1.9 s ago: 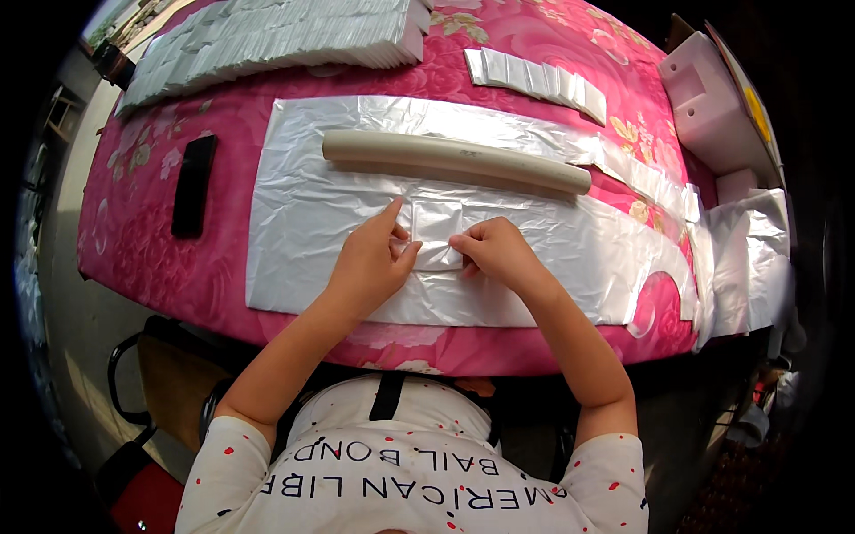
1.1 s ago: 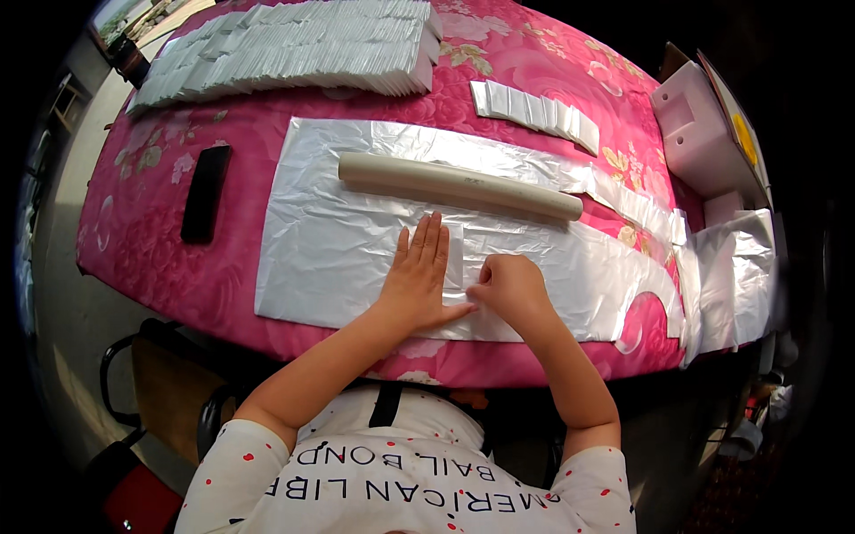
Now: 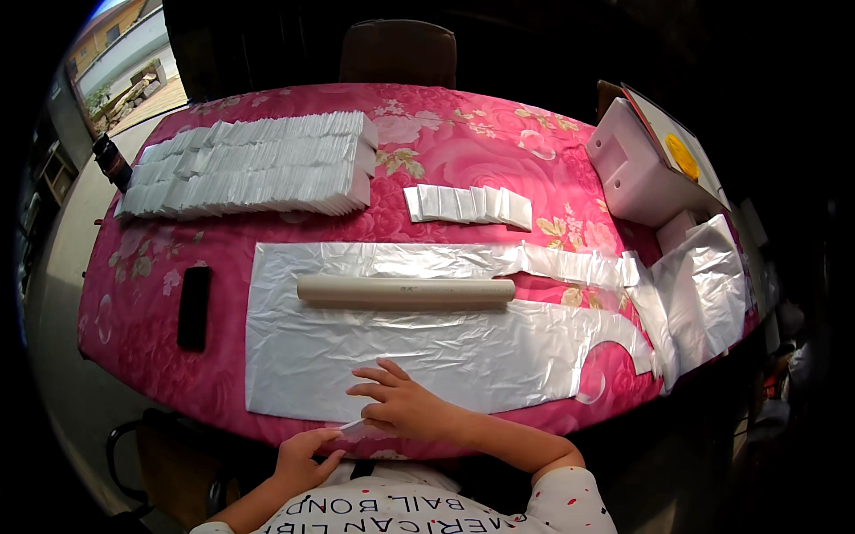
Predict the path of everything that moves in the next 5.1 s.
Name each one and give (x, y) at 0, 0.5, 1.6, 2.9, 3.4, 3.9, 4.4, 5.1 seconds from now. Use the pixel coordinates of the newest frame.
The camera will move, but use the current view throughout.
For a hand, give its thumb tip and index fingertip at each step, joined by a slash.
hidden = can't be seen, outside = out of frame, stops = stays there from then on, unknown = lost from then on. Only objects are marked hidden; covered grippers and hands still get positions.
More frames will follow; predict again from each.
beige plastic tube: (406, 291) (406, 291) (474, 358) (480, 352) (483, 364) stops
white plastic bag: (355, 427) (522, 212) stops
white plastic bag: (405, 332) (405, 332) (420, 335) (391, 337) (399, 335) (402, 332) (391, 320) (392, 318)
left hand: (341, 454)/(338, 436) (340, 449)/(339, 430) (486, 405)/(486, 358) (290, 356)/(291, 348) (463, 373)/(464, 333) (463, 373)/(462, 334) (475, 370)/(471, 332) (472, 366)/(470, 329)
right hand: (370, 414)/(373, 407) (529, 211)/(541, 210) (614, 342)/(621, 328) (476, 447)/(494, 445) (479, 453)/(493, 448) (502, 256)/(489, 257) (648, 234)/(639, 218) (281, 356)/(279, 312)

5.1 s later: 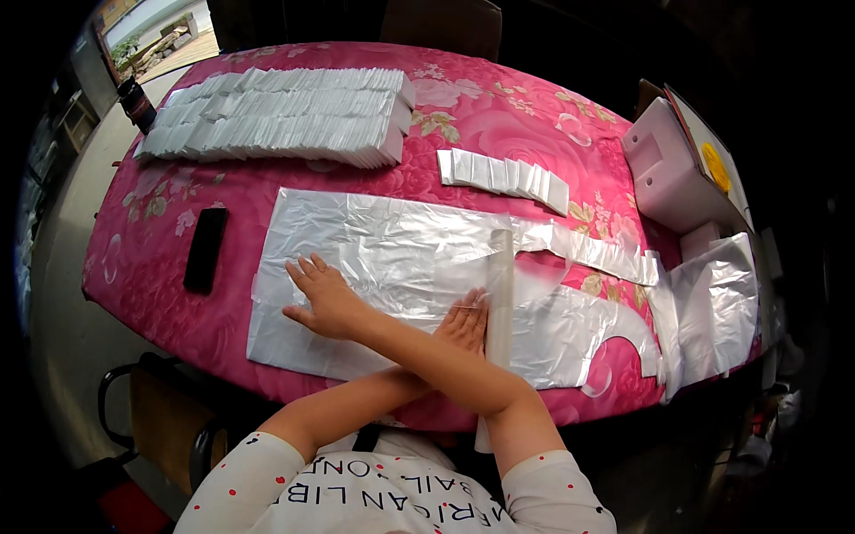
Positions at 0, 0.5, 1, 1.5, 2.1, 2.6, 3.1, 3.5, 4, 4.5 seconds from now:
beige plastic tube: (498, 334) (498, 334) (498, 334) (415, 331) (290, 300) (286, 327) (315, 367) (306, 392) (315, 394) (341, 428)
white plastic bag: (407, 280) (405, 292) (405, 292) (411, 295) (310, 262) (325, 283) (343, 332) (332, 353) (350, 353) (459, 291)
left hand: (482, 341)/(485, 302) (456, 252)/(472, 246) (456, 226)/(474, 243) (328, 301)/(342, 300) (297, 402)/(264, 364) (244, 423)/(319, 409) (294, 425)/(313, 422) (278, 442)/(310, 449) (284, 442)/(319, 447) (298, 460)/(310, 445)
right hand: (289, 306)/(292, 261) (522, 303)/(521, 283) (564, 336)/(568, 306) (368, 418)/(346, 383) (273, 316)/(259, 279) (290, 268)/(290, 250) (339, 286)/(354, 273) (360, 288)/(362, 287) (383, 273)/(386, 278) (498, 224)/(500, 229)

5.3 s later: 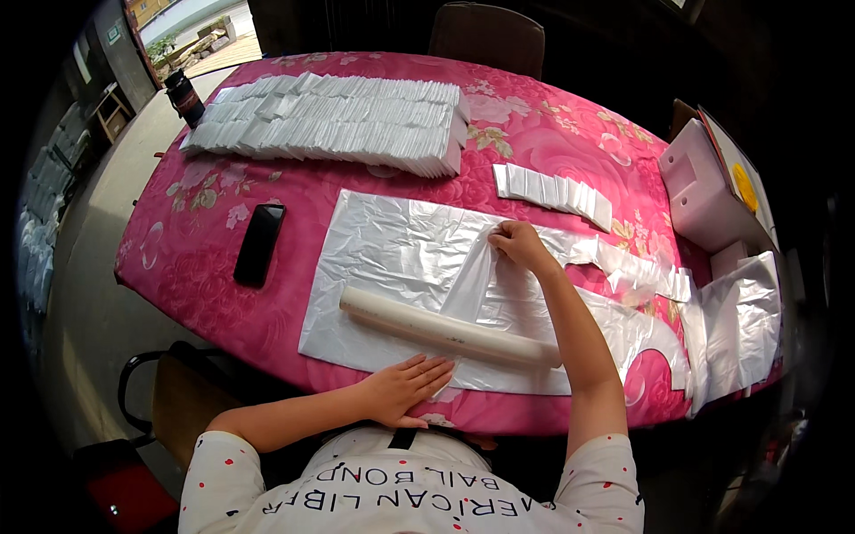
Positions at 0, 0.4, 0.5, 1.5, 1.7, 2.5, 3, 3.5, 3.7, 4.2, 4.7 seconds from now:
beige plastic tube: (448, 331) (451, 340) (465, 333) (466, 244) stops
white plastic bag: (464, 296) (460, 302) (458, 301) (448, 320) (448, 334) (454, 319) (456, 306) (455, 316) (446, 348) (443, 319) (448, 322)
left hand: (430, 425)/(449, 374) (432, 434)/(455, 388) (432, 435)/(454, 388) (430, 423)/(455, 397) (416, 425)/(440, 397) (438, 361)/(436, 319) (451, 362)/(451, 316) (437, 361)/(454, 336) (423, 382)/(440, 354) (432, 332)/(409, 293) (462, 357)/(443, 300)
right hand: (491, 238)/(493, 239) (472, 356)/(465, 325) (483, 353)/(477, 322) (485, 257)/(473, 229) (481, 321)/(454, 302) (466, 340)/(463, 335) (464, 334)/(474, 319) (480, 338)/(460, 323) (470, 364)/(452, 353) (453, 322)/(466, 339) (452, 320)/(458, 336)

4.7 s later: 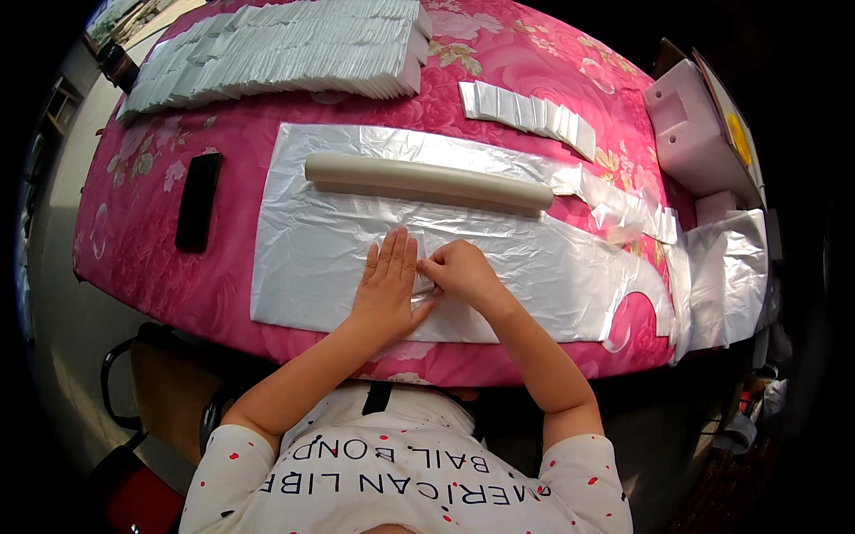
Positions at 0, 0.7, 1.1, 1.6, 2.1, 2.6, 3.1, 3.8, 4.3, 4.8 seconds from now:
beige plastic tube: (430, 182) (430, 182) (430, 182) (430, 182) (430, 182) (424, 247) (512, 282) (523, 275) (521, 283) (521, 293)
white plastic bag: (415, 264) (394, 272) (326, 356) (474, 226) (585, 138) (601, 147) stops
white plastic bag: (430, 230) (430, 230) (430, 230) (430, 230) (430, 230) (430, 230) (443, 241) (460, 240) (429, 238) (435, 237)
left hand: (434, 302)/(408, 238) (397, 309)/(376, 260) (321, 371)/(330, 365) (350, 359)/(356, 342) (353, 344)/(361, 328) (436, 311)/(440, 249) (510, 348)/(526, 296) (499, 310)/(500, 300) (312, 241)/(316, 228) (505, 294)/(511, 251)
right hand: (420, 262)/(428, 278) (395, 277)/(398, 242) (310, 366)/(307, 319) (500, 227)/(503, 224) (578, 136)/(594, 125) (481, 325)/(480, 289) (647, 290)/(652, 282) (482, 355)/(487, 330) (501, 373)/(524, 369) (505, 374)/(520, 376)

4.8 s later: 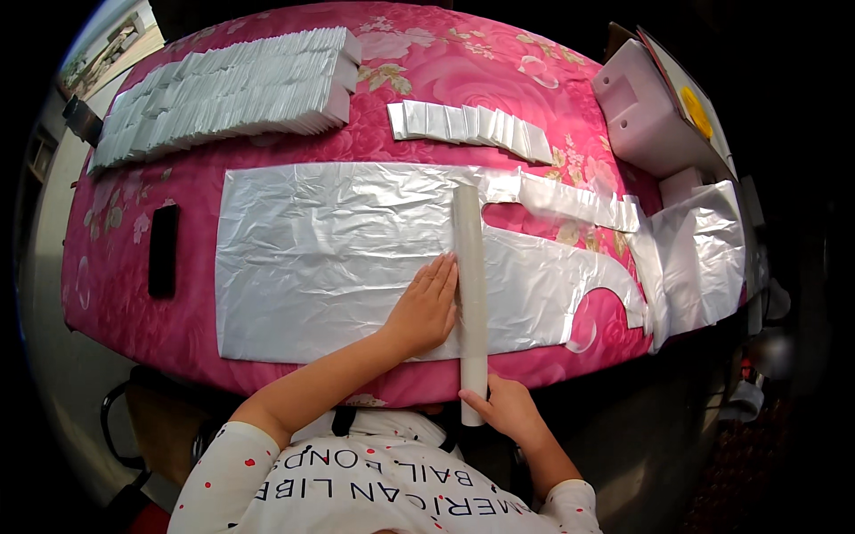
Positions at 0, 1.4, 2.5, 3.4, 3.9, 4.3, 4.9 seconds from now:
beige plastic tube: (472, 304) (467, 311) (463, 304) (280, 293) (244, 297) (268, 302) (294, 372)
white plastic bag: (381, 260) (380, 263) (369, 258) (273, 263) (246, 257) (259, 246) (313, 322)
left hand: (454, 309)/(454, 266) (450, 307)/(450, 264) (406, 198)/(426, 207) (255, 395)/(248, 372) (242, 423)/(266, 378) (274, 377)/(278, 360) (259, 420)/(303, 432)
right hand: (463, 386)/(482, 386) (354, 202)/(346, 177) (462, 331)/(454, 289) (274, 316)/(249, 284) (218, 271)/(234, 238) (226, 303)/(245, 278) (355, 217)/(352, 220)

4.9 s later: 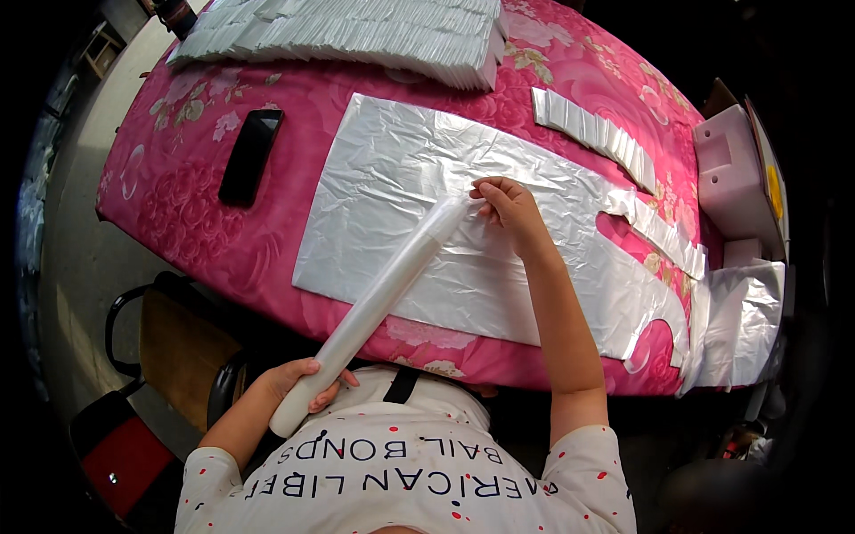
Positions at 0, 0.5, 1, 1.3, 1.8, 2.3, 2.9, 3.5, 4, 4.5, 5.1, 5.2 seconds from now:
beige plastic tube: (363, 320) (365, 324) (353, 363) (417, 369) (465, 268) (463, 280) (524, 256) (497, 171) (496, 180) stops
white plastic bag: (401, 274) (396, 282) (531, 247) (522, 248) (485, 231) (472, 231) (471, 243) (461, 253) (460, 270) (460, 280) (474, 235) (473, 235)
left hand: (315, 364)/(354, 386) (319, 372)/(358, 382) (313, 403)/(330, 390) (356, 381)/(374, 348) (434, 357)/(461, 318) (442, 382)/(466, 331) (441, 367)/(465, 315) (437, 363)/(465, 339) (418, 366)/(441, 351) (428, 327)/(452, 283) (466, 308)/(468, 253) (465, 307)/(465, 252)
right hand: (484, 182)/(475, 185) (451, 219)/(453, 227) (606, 194)/(601, 197) (596, 192)/(592, 193) (534, 173)/(532, 179) (469, 297)/(465, 260) (535, 276)/(536, 245) (501, 188)/(492, 160) (476, 319)/(451, 293) (479, 304)/(464, 282) (481, 253)/(481, 270) (481, 256)/(481, 267)

